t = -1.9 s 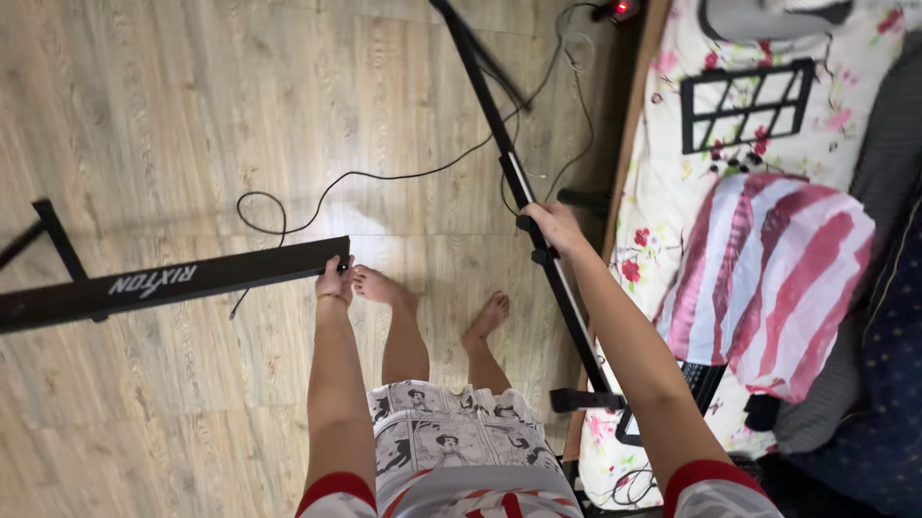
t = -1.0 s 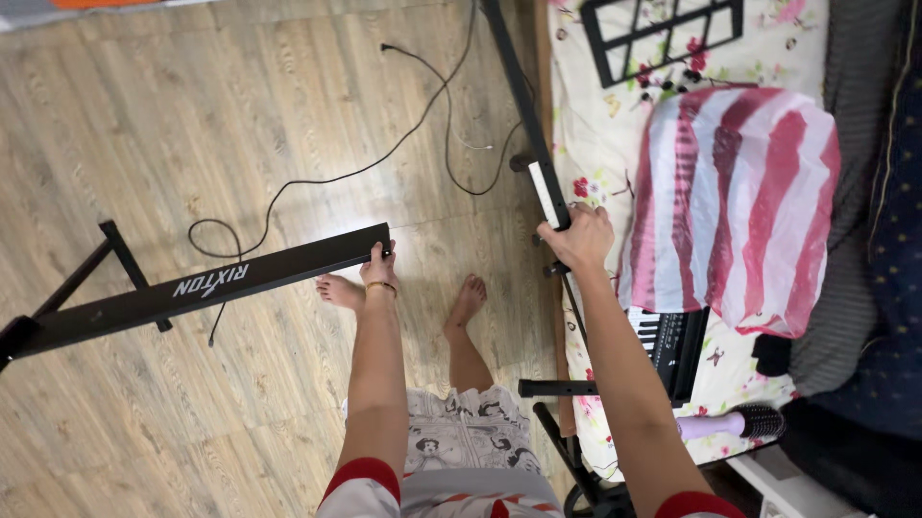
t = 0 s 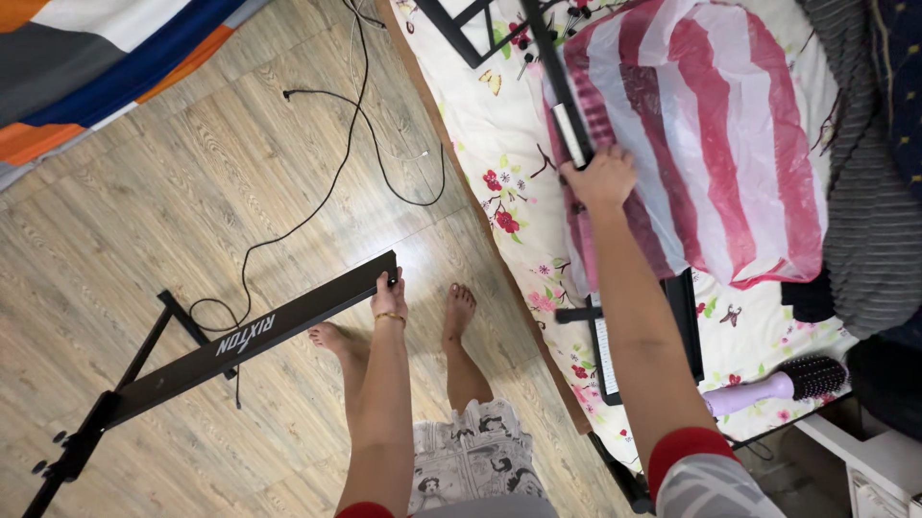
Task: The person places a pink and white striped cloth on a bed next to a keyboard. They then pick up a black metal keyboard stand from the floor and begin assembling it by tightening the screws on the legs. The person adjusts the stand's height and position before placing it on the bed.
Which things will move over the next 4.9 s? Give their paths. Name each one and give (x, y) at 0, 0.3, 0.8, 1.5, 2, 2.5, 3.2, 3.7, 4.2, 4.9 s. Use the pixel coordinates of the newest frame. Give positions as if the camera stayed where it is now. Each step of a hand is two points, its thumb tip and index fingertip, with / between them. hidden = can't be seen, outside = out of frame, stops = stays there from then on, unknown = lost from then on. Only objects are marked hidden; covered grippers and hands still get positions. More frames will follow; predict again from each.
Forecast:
black keyboard stand half with RIXTON crossbar: (230, 350) (236, 348) (233, 342) (213, 356) (192, 370) (166, 378) (167, 376) (181, 359) (171, 362) (157, 362)
black Z-shaped keyboard stand leg: (579, 155) (591, 161) outside stops
left hand: (383, 268)/(386, 266) (389, 271)/(393, 270) (391, 273)/(398, 274) (331, 310)/(350, 299) (237, 348)/(245, 347) (243, 346)/(251, 340) (179, 405)/(190, 394) (156, 368)/(153, 361) (142, 367)/(154, 366) (124, 375)/(126, 366)
right hand: (565, 166)/(601, 156) (554, 153)/(562, 139) (473, 176)/(470, 169) (378, 270)/(389, 251) (332, 297)/(330, 271) (187, 385)/(179, 351) (194, 378)/(177, 345) (210, 361)/(185, 336) (195, 367)/(174, 339) (191, 357)/(163, 332)

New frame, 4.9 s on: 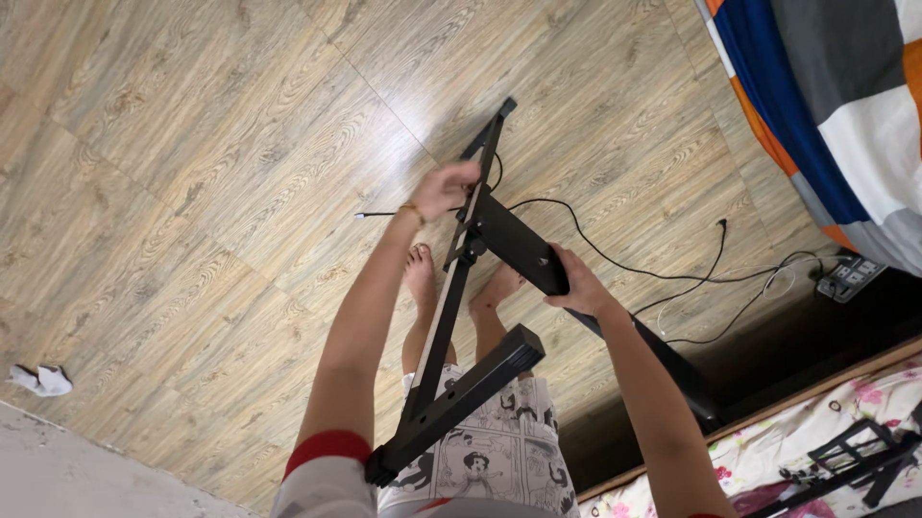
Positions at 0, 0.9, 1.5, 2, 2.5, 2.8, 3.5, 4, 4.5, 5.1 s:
black keyboard stand half with RIXTON crossbar: (511, 242) (519, 242) (521, 242) (527, 238) (567, 316) (626, 460) outside outside outside outside
left hand: (471, 188)/(475, 178) (461, 197)/(464, 182) (471, 193)/(480, 179) (480, 187)/(485, 174) (556, 222)/(557, 212) (696, 357)/(636, 321) outside outside outside outside
right hand: (547, 301)/(552, 241) (557, 301)/(556, 239) (561, 299)/(560, 238) (558, 297)/(563, 243) (583, 396)/(592, 330) outside/(638, 476) outside outside outside outside

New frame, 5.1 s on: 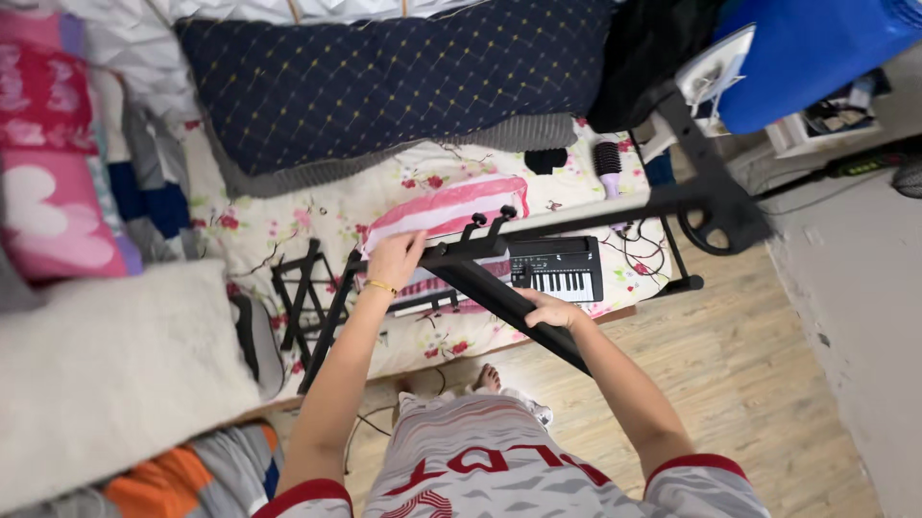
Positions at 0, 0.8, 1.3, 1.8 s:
black keyboard stand half with RIXTON crossbar: (483, 288) (437, 274) (430, 274) (425, 266)
left hand: (426, 239)/(417, 248) (375, 224)/(367, 229) (350, 241)/(360, 226) (350, 229)/(356, 218)
right hand: (530, 325)/(503, 294) (482, 312)/(458, 280) (480, 316)/(472, 293) (471, 308)/(457, 281)

